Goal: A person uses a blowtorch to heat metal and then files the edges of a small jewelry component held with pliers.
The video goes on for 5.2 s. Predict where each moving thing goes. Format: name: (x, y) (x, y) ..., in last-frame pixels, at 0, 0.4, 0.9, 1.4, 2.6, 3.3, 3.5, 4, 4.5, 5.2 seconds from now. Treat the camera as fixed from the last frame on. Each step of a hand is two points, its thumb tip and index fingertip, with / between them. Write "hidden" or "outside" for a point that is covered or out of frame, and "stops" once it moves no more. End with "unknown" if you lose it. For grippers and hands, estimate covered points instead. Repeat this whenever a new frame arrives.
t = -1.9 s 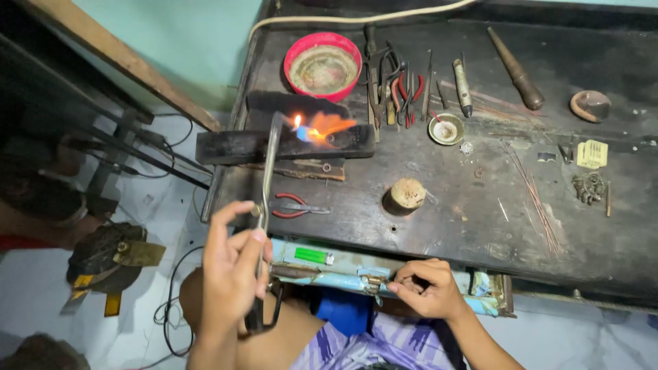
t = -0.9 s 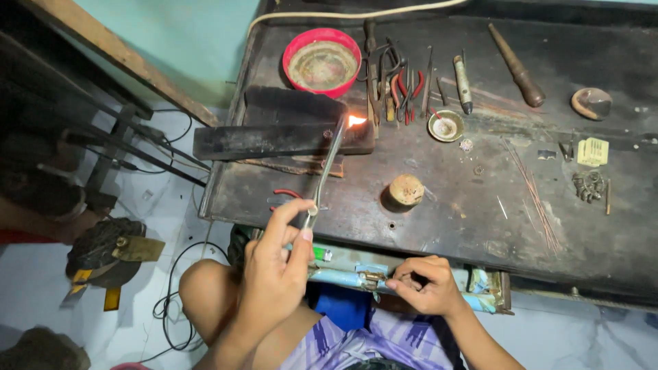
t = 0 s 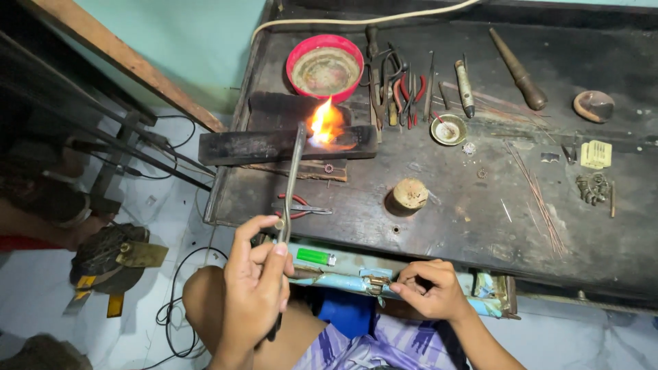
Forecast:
metal blowtorch: (286, 214) (297, 223) (324, 221) (319, 205) (308, 223) (344, 226) (331, 231) (253, 204) (326, 212) (342, 233)
left hand: (281, 251)/(273, 218) (291, 260)/(288, 227) (317, 264)/(322, 231) (307, 236)/(312, 203) (303, 268)/(301, 235) (338, 265)/(340, 238) (327, 268)/(328, 242) (245, 233)/(236, 201) (315, 252)/(324, 224) (339, 271)/(341, 244)

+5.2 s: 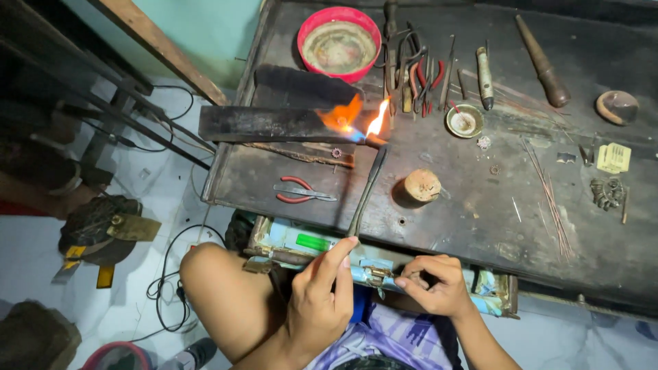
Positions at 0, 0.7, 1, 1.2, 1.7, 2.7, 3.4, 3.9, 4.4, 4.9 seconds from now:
metal blowtorch: (355, 224) (313, 220) (304, 217) (300, 214) (275, 199) (266, 180) (323, 184) (366, 204) (368, 212) (359, 213)
left hand: (349, 264)/(354, 237) (313, 259)/(303, 234) (306, 256)/(295, 228) (301, 253)/(290, 227) (270, 231)/(257, 200) (258, 208)/(246, 175) (315, 222)/(314, 188) (356, 250)/(367, 215) (357, 260)/(369, 227) (350, 259)/(361, 227)

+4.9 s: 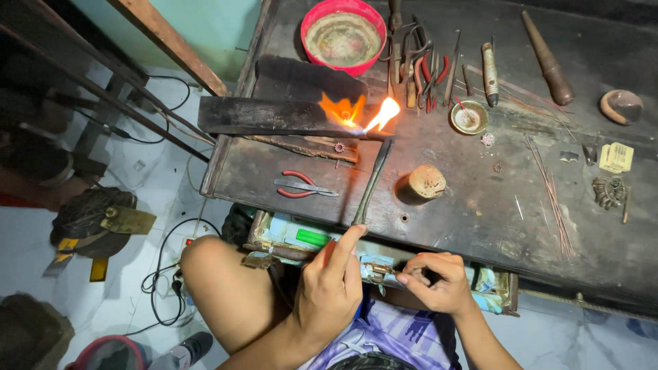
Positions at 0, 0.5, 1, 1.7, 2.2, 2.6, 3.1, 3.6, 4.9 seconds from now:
metal blowtorch: (362, 211) (316, 201) (249, 157) (246, 134) (260, 132) (295, 149) (303, 158) outside (177, 145)
light blue drawer: (382, 262) (382, 262) (382, 262) (382, 262) (382, 262) (391, 260) (393, 261) (398, 259) (380, 296)
left hand: (351, 257)/(364, 225) (314, 242)/(307, 212) (231, 188)/(227, 149) (224, 157)/(231, 123) (239, 154)/(247, 119) (276, 174)/(286, 139) (280, 194)/(293, 162) outside (194, 156)/(196, 152)
right hand: (402, 278)/(407, 275) (403, 277)/(409, 274) (404, 276)/(410, 273) (405, 275)/(411, 273) (412, 279)/(417, 277) (414, 288)/(427, 279) (412, 293)/(423, 269) (410, 288)/(424, 268) (399, 342)/(402, 331)

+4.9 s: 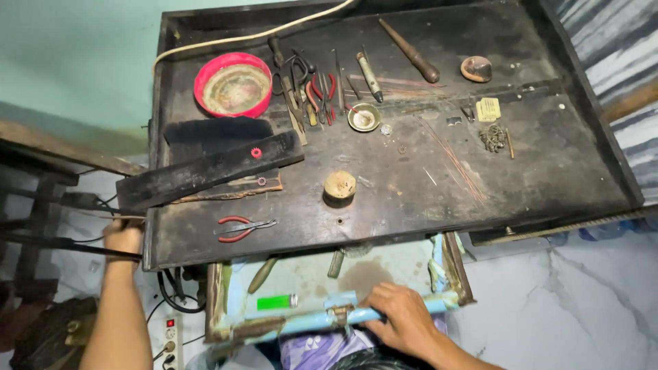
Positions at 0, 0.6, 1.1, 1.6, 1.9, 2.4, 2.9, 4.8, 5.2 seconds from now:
light blue drawer: (337, 288) (340, 290) (339, 302) stops
steel tweezers: (243, 227) (243, 227) (247, 209) (235, 189) (236, 191) (232, 190) (234, 187) (248, 193) (342, 224)
small metal jewelry ring: (261, 181) (261, 181) (261, 181) (261, 181) (261, 181) (261, 181) (261, 181) (264, 179) (357, 218)
left hand: (135, 221)/(137, 217) (209, 267)/(204, 258) (240, 215)/(243, 209) (236, 198)/(234, 186) (234, 201)/(231, 190) (230, 195)/(232, 191) (233, 193)/(232, 187) (244, 201)/(246, 193) (329, 230)/(335, 221)
right hand: (366, 322)/(366, 311) (375, 344)/(370, 330) outside/(366, 341) (339, 313)/(327, 288) (394, 271)/(394, 243) (457, 216)/(462, 185) (428, 121)/(430, 108) unknown

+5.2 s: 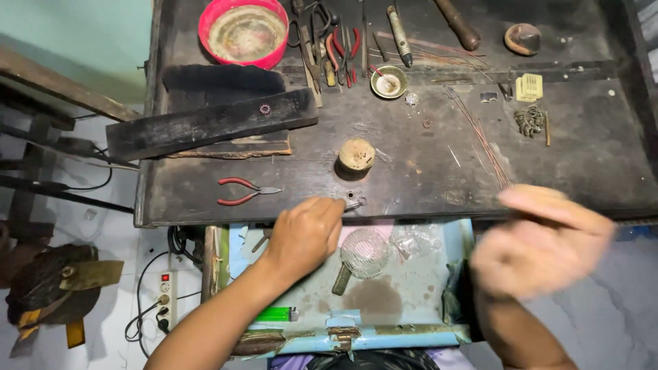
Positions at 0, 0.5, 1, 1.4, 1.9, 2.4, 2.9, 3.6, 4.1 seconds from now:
steel tweezers: (347, 208) (297, 173) (240, 134) (241, 134) (268, 158) (248, 159) (248, 158) (300, 178) (304, 184)
small metal jewelry ring: (264, 109) (264, 109) (264, 109) (259, 114) (287, 133) (266, 141) (274, 144) stops
left hand: (333, 213)/(340, 204) (319, 195)/(323, 192) (231, 142)/(231, 138) (234, 142)/(234, 137) (260, 163)/(263, 158) (242, 166)/(244, 161) (242, 165)/(244, 161) (300, 185)/(293, 176) (248, 219)/(246, 202)
right hand: (545, 235)/(545, 232) (429, 186)/(434, 186) (419, 184)/(424, 183) (413, 183)/(420, 182) (416, 182)/(419, 183) (422, 180)/(423, 176) (378, 204)/(380, 185) (369, 205)/(372, 192) (365, 212)/(381, 184)

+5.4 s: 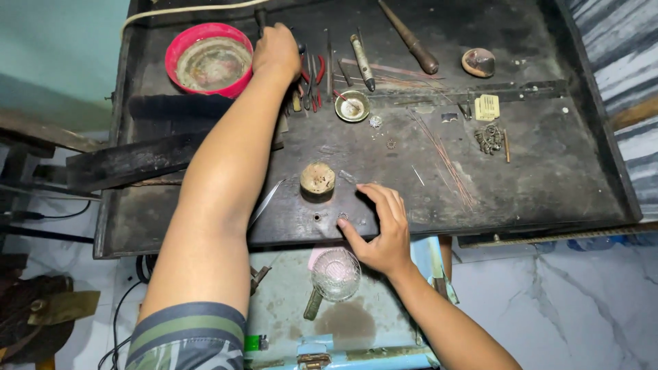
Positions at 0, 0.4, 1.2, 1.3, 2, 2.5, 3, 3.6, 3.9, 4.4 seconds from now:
small metal jewelry ring: (342, 217) (342, 217) (342, 217) (342, 217) (342, 217) (344, 191) (365, 192) stops
rusty metal scissors: hidden (283, 10) (336, 243) (340, 245) (220, 229) (279, 227) (305, 244) (319, 242) stops
left hand: (285, 57)/(281, 41) (268, 24)/(263, 4) (298, 252)/(305, 242) (319, 272)/(323, 254) (268, 264)/(265, 236) (290, 258)/(295, 239) (301, 281)/(308, 260) (309, 284)/(317, 264) (308, 285)/(316, 268) (301, 282)/(312, 264)
right hand: (341, 222)/(359, 188) (342, 222)/(363, 190) (323, 295)/(319, 222) (334, 289)/(318, 229) (340, 241)/(339, 215) (345, 206)/(345, 183) (360, 208)/(372, 186) (365, 208)/(376, 187) (364, 207)/(377, 186) (360, 204)/(370, 188)

